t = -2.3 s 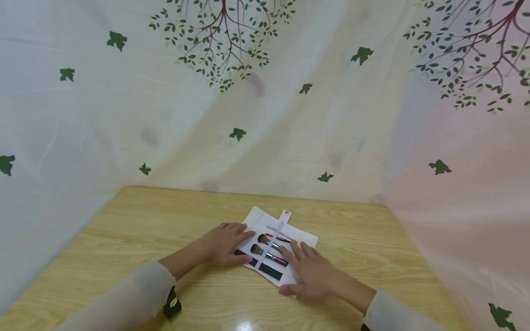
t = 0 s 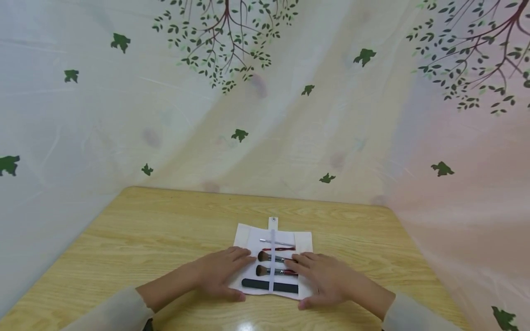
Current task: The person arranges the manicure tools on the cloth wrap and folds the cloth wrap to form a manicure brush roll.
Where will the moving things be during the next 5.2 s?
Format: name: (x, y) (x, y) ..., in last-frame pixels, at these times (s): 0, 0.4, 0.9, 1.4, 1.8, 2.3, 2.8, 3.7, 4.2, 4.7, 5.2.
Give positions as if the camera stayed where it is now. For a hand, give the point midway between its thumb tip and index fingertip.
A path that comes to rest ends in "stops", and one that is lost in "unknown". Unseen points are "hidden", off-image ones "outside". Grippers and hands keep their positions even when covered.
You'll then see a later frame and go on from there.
white cloth brush wrap with manicure tools: (272, 262) (273, 267) (273, 260) (273, 257) (274, 254) (274, 253) (274, 252) (274, 252) (274, 251) (274, 247) (274, 243)
left hand: (252, 275) (249, 283) (244, 280) (244, 263) (246, 250) (246, 245) (246, 246) (251, 257) (248, 259) (250, 248) (249, 234)
right hand: (291, 281) (293, 288) (294, 277) (302, 269) (301, 257) (301, 253) (300, 253) (296, 262) (299, 261) (300, 252) (300, 240)

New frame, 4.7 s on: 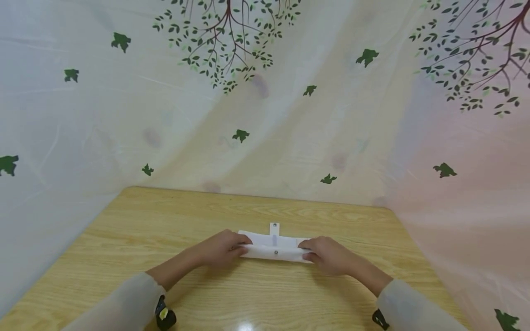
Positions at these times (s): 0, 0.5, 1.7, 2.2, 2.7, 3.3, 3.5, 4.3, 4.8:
left hand: (251, 249) (250, 235) (258, 235) (266, 243) stops
right hand: (302, 254) (302, 241) (304, 238) (298, 238) (291, 243) (290, 242) (288, 237) (276, 227) (276, 229)

